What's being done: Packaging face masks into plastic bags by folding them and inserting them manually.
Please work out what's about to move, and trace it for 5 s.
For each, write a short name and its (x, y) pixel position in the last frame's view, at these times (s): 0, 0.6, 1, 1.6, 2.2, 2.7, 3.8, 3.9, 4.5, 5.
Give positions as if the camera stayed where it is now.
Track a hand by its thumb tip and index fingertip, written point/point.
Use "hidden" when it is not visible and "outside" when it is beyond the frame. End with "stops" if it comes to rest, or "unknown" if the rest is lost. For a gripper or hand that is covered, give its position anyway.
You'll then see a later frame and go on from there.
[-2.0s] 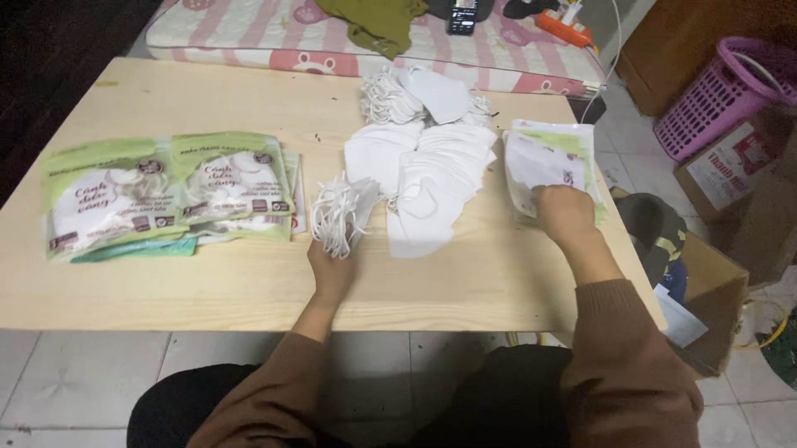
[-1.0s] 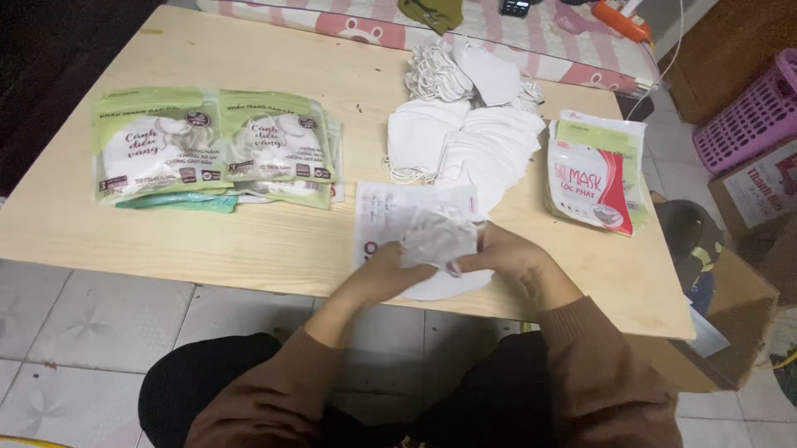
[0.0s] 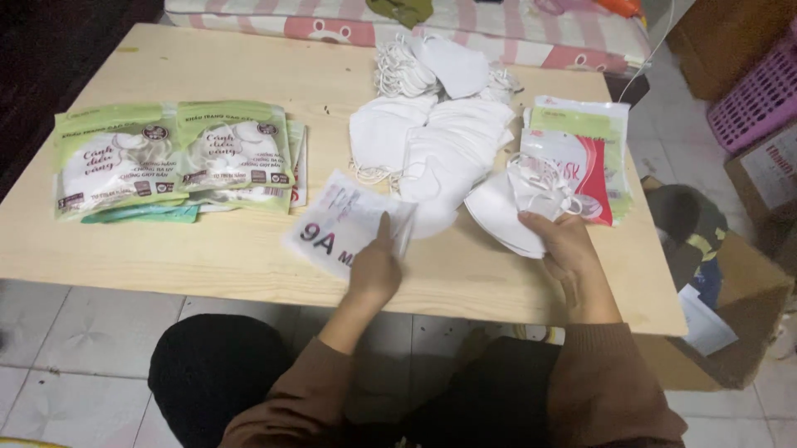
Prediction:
stack of folded white masks: (521, 207) (424, 252) (422, 257) (412, 259) hidden hidden hidden hidden hidden hidden
white 9A MASK bag: (349, 229) (351, 242) (346, 250) (385, 255) (434, 293) (424, 277) (376, 237) (369, 234) (341, 234) (341, 234)
light green mask pack: (116, 159) (116, 159) (116, 159) (116, 159) (116, 159) (116, 159) (107, 163) (98, 157) (112, 167) (145, 129)
teal mask pack: (143, 214) (143, 214) (143, 214) (143, 214) (143, 214) (143, 214) hidden hidden (173, 173) (198, 148)
light green mask pack: (234, 148) (234, 148) (234, 148) (234, 148) (234, 148) (234, 148) (234, 148) (234, 148) (243, 143) (262, 119)
light green mask pack: (247, 199) (247, 199) (247, 199) (247, 199) (247, 199) (247, 199) (247, 199) (247, 199) (225, 182) (238, 150)
left hand: (392, 264)/(385, 216) (397, 271)/(391, 253) (390, 256)/(387, 244) (439, 286)/(437, 268) (411, 269)/(388, 224) (382, 278)/(379, 261) (120, 172)/(87, 153) (165, 198)/(111, 152) (155, 228)/(134, 171) (181, 184)/(174, 132)
right hand: (518, 214)/(523, 201) (429, 267)/(430, 251) (425, 272)/(430, 258) (425, 269)/(425, 266) (452, 254)/(449, 254) (465, 217)/(458, 221) (393, 239)/(415, 213) (389, 220)/(399, 189) (273, 208)/(239, 165) (293, 183)/(259, 150)

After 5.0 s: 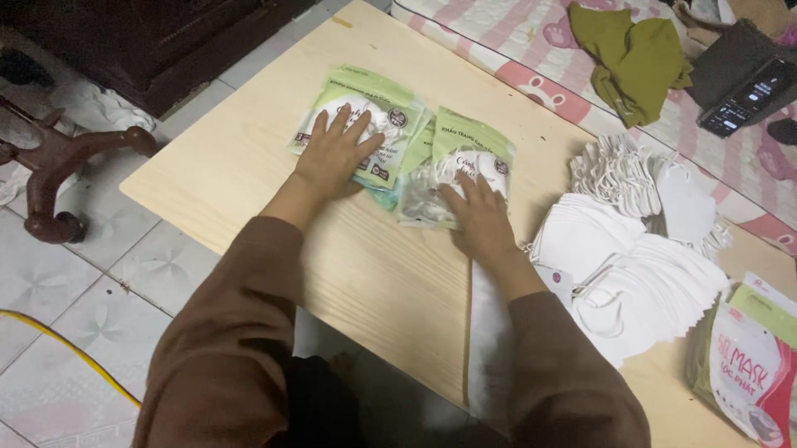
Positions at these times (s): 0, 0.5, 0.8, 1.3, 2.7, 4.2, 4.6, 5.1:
white 9A MASK bag: (498, 326) (498, 326) (498, 326) (510, 339) (535, 345) (452, 251) stops
light green mask pack: (357, 126) (362, 130) (362, 130) (293, 106) stops
teal mask pack: (398, 168) (387, 168) (379, 168) (363, 167) stops
light green mask pack: (467, 164) (455, 164) (455, 174) (455, 174) (457, 175) (469, 178) (469, 191) (465, 189)
light green mask pack: (423, 180) (423, 205) (420, 200) (413, 188) stops
left hand: (357, 189)/(381, 140) (369, 197)/(388, 136) (363, 201)/(383, 137) (406, 208)/(424, 186) (460, 206)/(476, 196) (434, 152)/(411, 146) (456, 165)/(425, 159) (449, 167)/(409, 150)
right hand: (457, 235)/(443, 190) (429, 228)/(419, 188) (456, 261)/(461, 218) (539, 374)/(566, 351) (555, 356)/(562, 343) (488, 197)/(524, 177) (499, 184)/(533, 174) (504, 174)/(526, 171)

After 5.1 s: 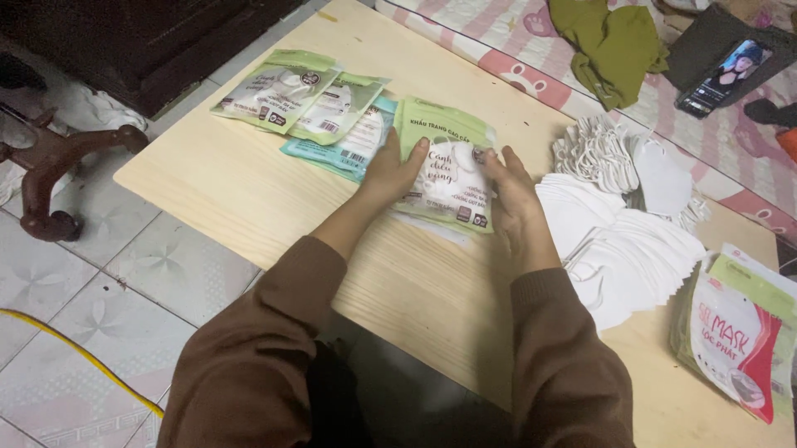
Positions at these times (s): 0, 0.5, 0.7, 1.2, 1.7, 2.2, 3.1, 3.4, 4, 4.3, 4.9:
light green mask pack: (278, 92) (278, 92) (278, 92) (278, 85) (310, 111) (204, 94) (227, 176) (244, 189) (217, 203) hidden hidden
light green mask pack: (339, 107) (339, 107) (339, 107) (339, 107) (339, 107) (338, 114) (241, 166) (250, 171) (227, 188) (241, 220) (216, 226)
teal mask pack: (349, 142) (349, 142) (349, 142) (349, 142) (349, 142) (349, 142) (349, 142) (349, 142) (319, 83) (226, 152) (220, 156)
light green mask pack: (446, 164) (438, 162) (438, 162) (438, 162) (448, 158) (483, 203) stops
left hand: (428, 141)/(392, 130) (218, 146)/(217, 98) (250, 146)/(261, 86) (281, 121)/(291, 99) (302, 150)/(318, 126) (143, 113)/(155, 102) (125, 191)/(194, 167) (226, 198)/(208, 188) (181, 213)/(174, 203) (179, 190)/(191, 187) (229, 184)/(190, 185)
right hand: (480, 145)/(504, 146) (504, 193)/(515, 184) (500, 194)/(509, 186) (473, 199)/(495, 168) (424, 220)/(430, 182) (344, 189)/(336, 139) (283, 232)/(264, 195) (288, 218)/(278, 184) (345, 128)/(340, 96) (282, 208)/(254, 176) (256, 240)/(247, 202)

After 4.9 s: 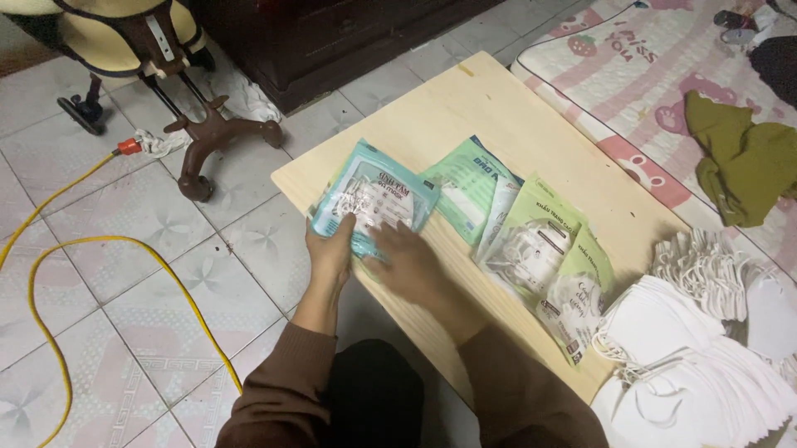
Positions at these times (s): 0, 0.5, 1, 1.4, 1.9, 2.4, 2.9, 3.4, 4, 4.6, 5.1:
teal mask pack: (374, 199) (344, 193) (437, 161) (459, 175) (460, 175) (459, 176) (453, 174) (449, 171) (463, 173) stops
light green mask pack: (577, 296) (577, 296) (577, 296) (577, 296) (570, 282) (579, 277) (533, 222) (535, 229) stops
mint green mask pack: (466, 187) (467, 179) (503, 197) hidden hidden hidden hidden hidden hidden hidden hidden
stack of folded white masks: hidden hidden hidden hidden hidden hidden (658, 420) (658, 420) (658, 420) (645, 420) outside
left hand: (361, 212)/(327, 202) (315, 199)/(297, 195) (405, 158)/(383, 152) (438, 167)/(407, 161) (440, 168)/(404, 167) (442, 168)/(393, 168) (443, 167)/(389, 169) (424, 172)/(374, 177) (596, 305)/(591, 266) (624, 396)/(624, 385) outside
right hand: (366, 264)/(368, 229) (444, 219)/(449, 192) (465, 214)/(470, 195) (606, 301)/(634, 290) (565, 280)/(600, 278) (571, 326)/(589, 298) (491, 271)/(522, 231) (589, 255)/(598, 266) (662, 408)/(690, 392) (658, 444)/(689, 431) outside/(707, 440)

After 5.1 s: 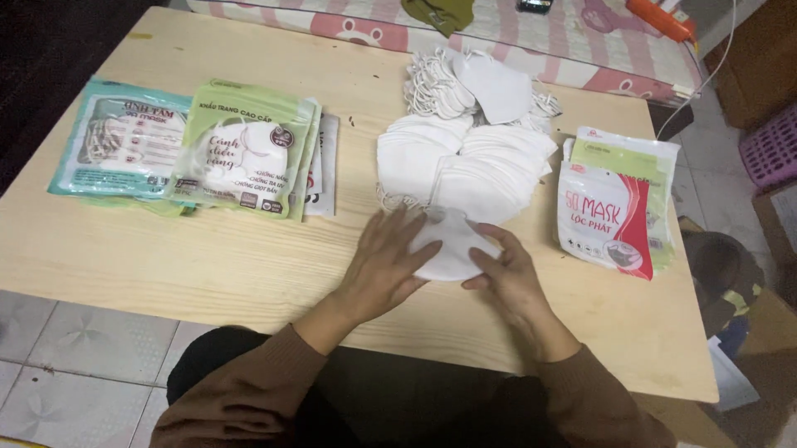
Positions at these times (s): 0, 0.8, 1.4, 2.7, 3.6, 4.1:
stack of folded white masks: (446, 244) (399, 244) (421, 269) (417, 276) (410, 271) (416, 273)
left hand: (432, 277)/(441, 245) (367, 214)/(382, 208) (386, 232)/(398, 219) (410, 241)/(419, 244) (394, 236)/(400, 237) (393, 233)/(402, 231)
right hand: (473, 251)/(481, 226) (443, 261)/(446, 238) (422, 285)/(418, 273) (478, 213)/(491, 182) (515, 200)/(517, 196) (439, 246)/(441, 242)

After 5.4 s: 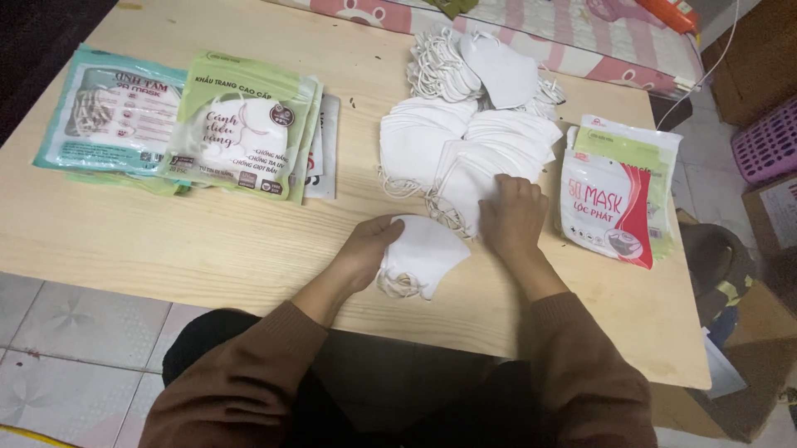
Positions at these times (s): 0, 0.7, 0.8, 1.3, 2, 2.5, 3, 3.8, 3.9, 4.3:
right hand: (486, 204)/(499, 179) (512, 183)/(514, 180) (526, 177)/(532, 173) (439, 231)/(444, 227) (478, 202)/(485, 189) (494, 200)/(509, 180) (514, 184)/(523, 179) (458, 232)/(457, 213) (454, 232)/(452, 212) (446, 238)/(445, 217)

